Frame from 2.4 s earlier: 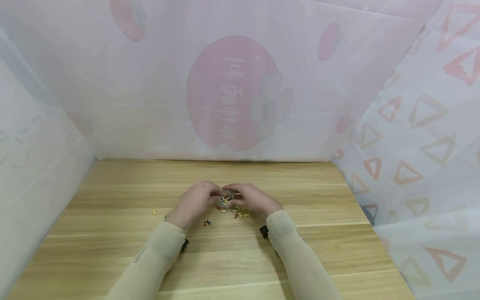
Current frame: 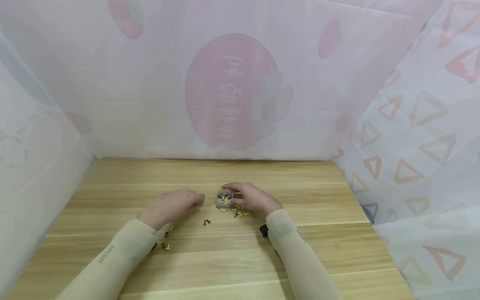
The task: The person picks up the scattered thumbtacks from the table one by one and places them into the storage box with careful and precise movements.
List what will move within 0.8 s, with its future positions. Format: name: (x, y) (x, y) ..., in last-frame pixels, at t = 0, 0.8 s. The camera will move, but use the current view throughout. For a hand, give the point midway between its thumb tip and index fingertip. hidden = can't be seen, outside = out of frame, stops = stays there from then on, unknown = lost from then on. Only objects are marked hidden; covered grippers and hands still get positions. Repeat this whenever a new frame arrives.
left hand: (193, 207) (207, 199)

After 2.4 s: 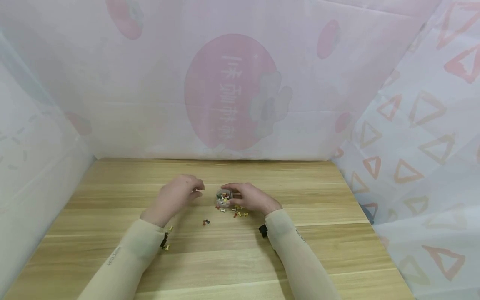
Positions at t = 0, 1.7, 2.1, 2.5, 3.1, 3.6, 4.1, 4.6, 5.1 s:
left hand: (197, 193) (168, 216) (168, 215) unknown

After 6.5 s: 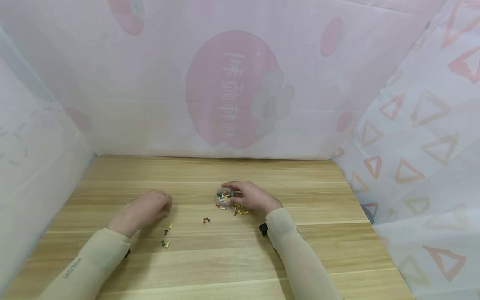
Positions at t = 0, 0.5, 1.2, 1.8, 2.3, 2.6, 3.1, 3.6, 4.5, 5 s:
left hand: (162, 213) (172, 208) (194, 202) (206, 197) (212, 194) (215, 193) (212, 193) (192, 193) (163, 196) (149, 205)

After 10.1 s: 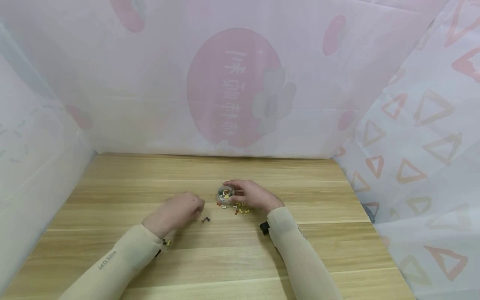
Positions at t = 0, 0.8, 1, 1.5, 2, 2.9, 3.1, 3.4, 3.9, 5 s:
left hand: (194, 215) (199, 214) (201, 211) (208, 201) (213, 193) (213, 194) (210, 200) (207, 210) (202, 220) (212, 201)

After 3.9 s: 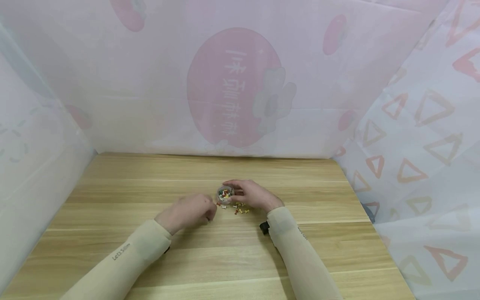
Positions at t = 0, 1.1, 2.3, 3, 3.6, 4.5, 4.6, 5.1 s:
left hand: (202, 220) (212, 201) (215, 190) (196, 196) (171, 211) (169, 213) (172, 210) (192, 200)

